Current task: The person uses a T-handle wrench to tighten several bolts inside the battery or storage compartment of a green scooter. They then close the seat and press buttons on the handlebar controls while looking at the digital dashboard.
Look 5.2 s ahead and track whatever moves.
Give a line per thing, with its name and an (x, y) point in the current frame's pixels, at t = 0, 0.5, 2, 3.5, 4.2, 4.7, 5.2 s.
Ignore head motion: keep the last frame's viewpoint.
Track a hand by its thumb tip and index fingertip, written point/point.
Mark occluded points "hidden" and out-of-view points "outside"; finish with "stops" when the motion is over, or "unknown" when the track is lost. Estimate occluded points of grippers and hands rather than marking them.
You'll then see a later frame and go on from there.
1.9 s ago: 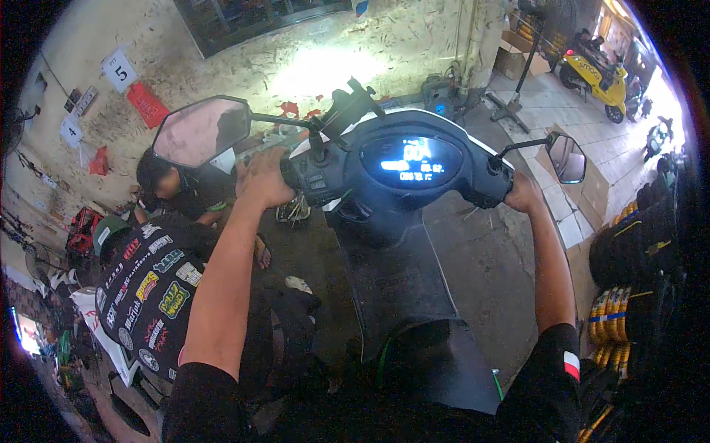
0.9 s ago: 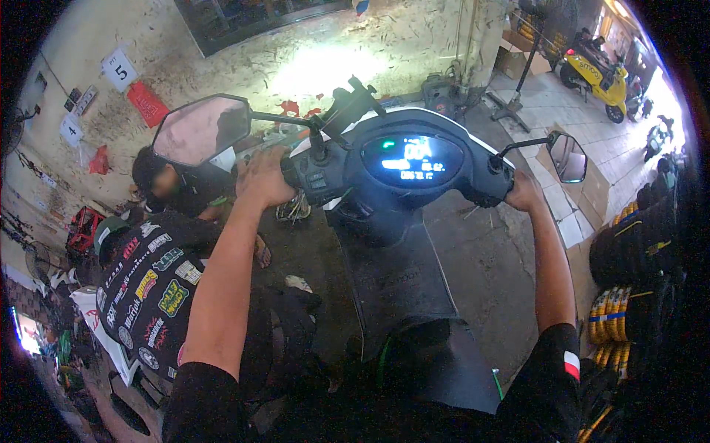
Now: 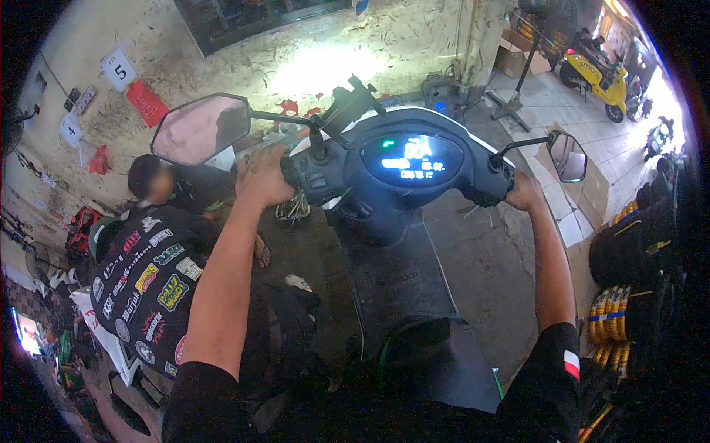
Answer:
scooter handlebar with digital dashboard: (409, 161) (410, 166) (412, 160) (412, 158) (423, 157) (409, 159) (412, 160)
right hand: (505, 192)/(513, 179) (510, 198)/(513, 182) (510, 183)/(512, 175) (509, 195)/(510, 171) (418, 197)/(426, 183) (420, 196)/(416, 182) (427, 209)/(426, 197)

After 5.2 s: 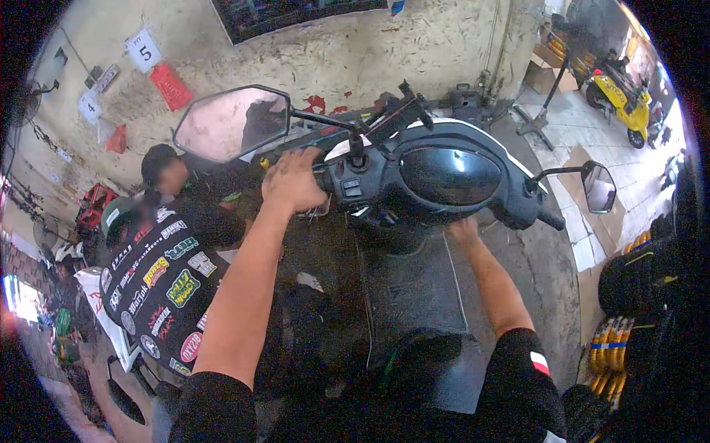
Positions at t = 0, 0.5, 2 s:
scooter handlebar with digital dashboard: (444, 177) (438, 178) (400, 204)
left hand: (313, 191)/(311, 153) (311, 192)/(310, 154) (310, 420)/(321, 408)
right hand: (446, 223)/(446, 211) (441, 230)/(447, 211) (504, 358)/(516, 349)

